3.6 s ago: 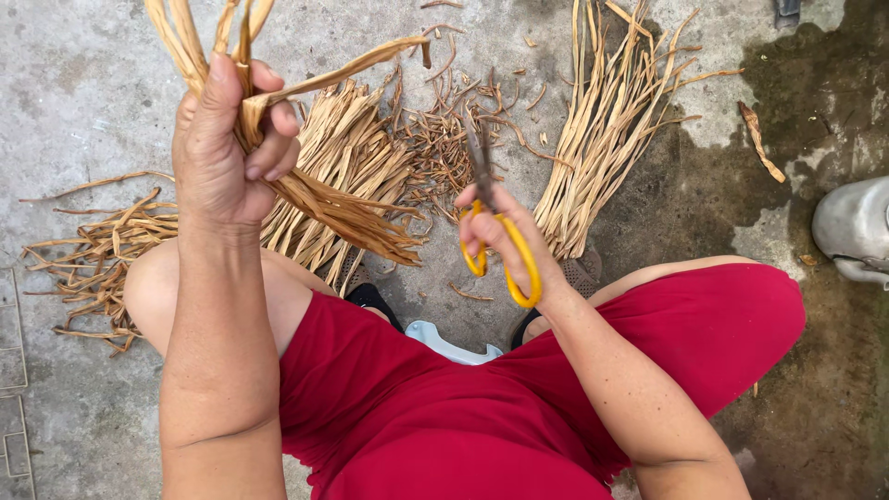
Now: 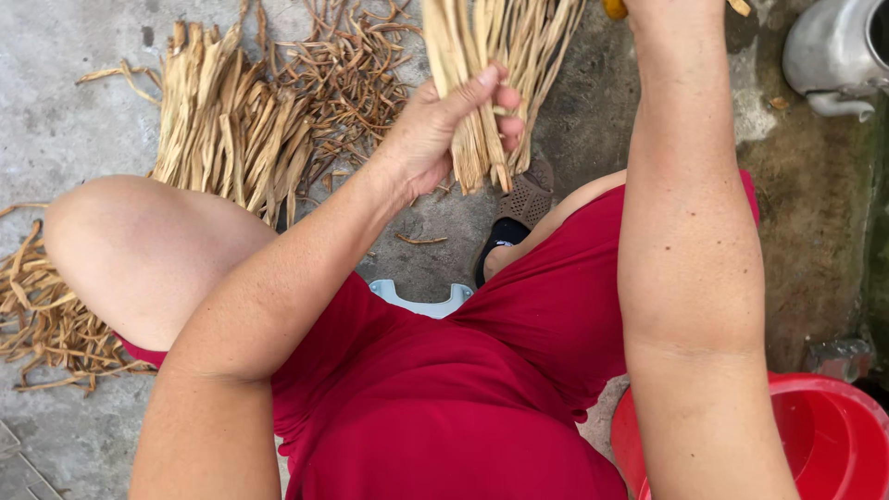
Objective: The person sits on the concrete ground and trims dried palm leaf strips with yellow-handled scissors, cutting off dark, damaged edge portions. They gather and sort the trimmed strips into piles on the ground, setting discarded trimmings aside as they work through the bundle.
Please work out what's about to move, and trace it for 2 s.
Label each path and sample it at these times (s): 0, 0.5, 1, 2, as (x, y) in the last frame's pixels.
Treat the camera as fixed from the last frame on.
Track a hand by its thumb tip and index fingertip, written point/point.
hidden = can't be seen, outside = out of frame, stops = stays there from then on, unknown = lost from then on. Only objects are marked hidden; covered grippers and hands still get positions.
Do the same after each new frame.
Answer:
yellow-handled scissors: hidden hidden outside (849, 2)
bundle of pale dried palm strips: (465, 90) (498, 93) (536, 25) hidden
left hand: (495, 78)/(513, 84) (545, 119)/(547, 119) outside (461, 80)/(472, 66)

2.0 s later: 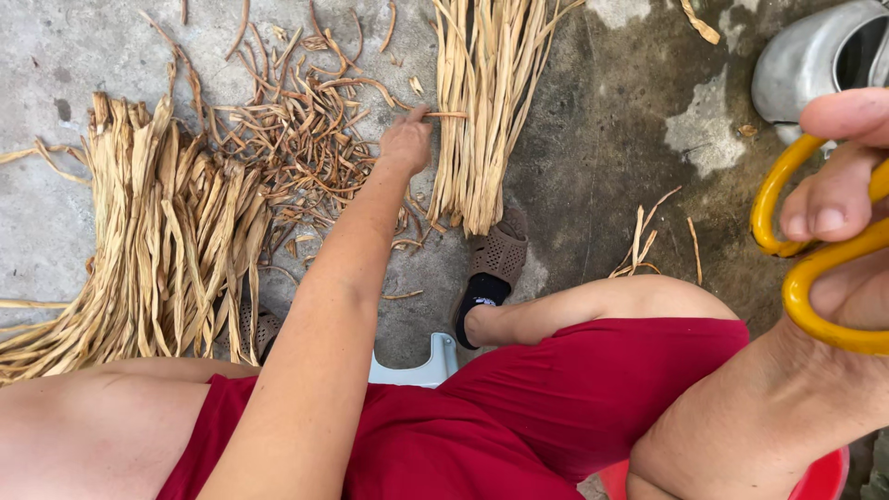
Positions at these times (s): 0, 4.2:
yellow-handled scissors: (831, 243) (536, 52)
left hand: (426, 141)/(436, 122) outside
right hand: (888, 162)/(865, 133) (475, 56)/outside

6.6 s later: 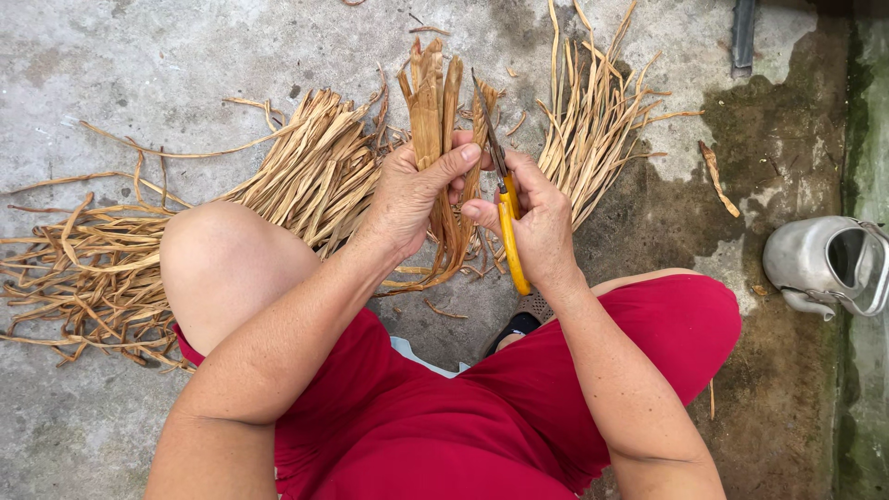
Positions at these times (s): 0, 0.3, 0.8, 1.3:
left hand: (470, 153)/(472, 141) (468, 154)/(473, 143) (442, 140)/(463, 138) (437, 140)/(452, 139)
right hand: (463, 209)/(487, 155) (480, 186)/(490, 160) (447, 214)/(479, 162) (455, 198)/(477, 156)

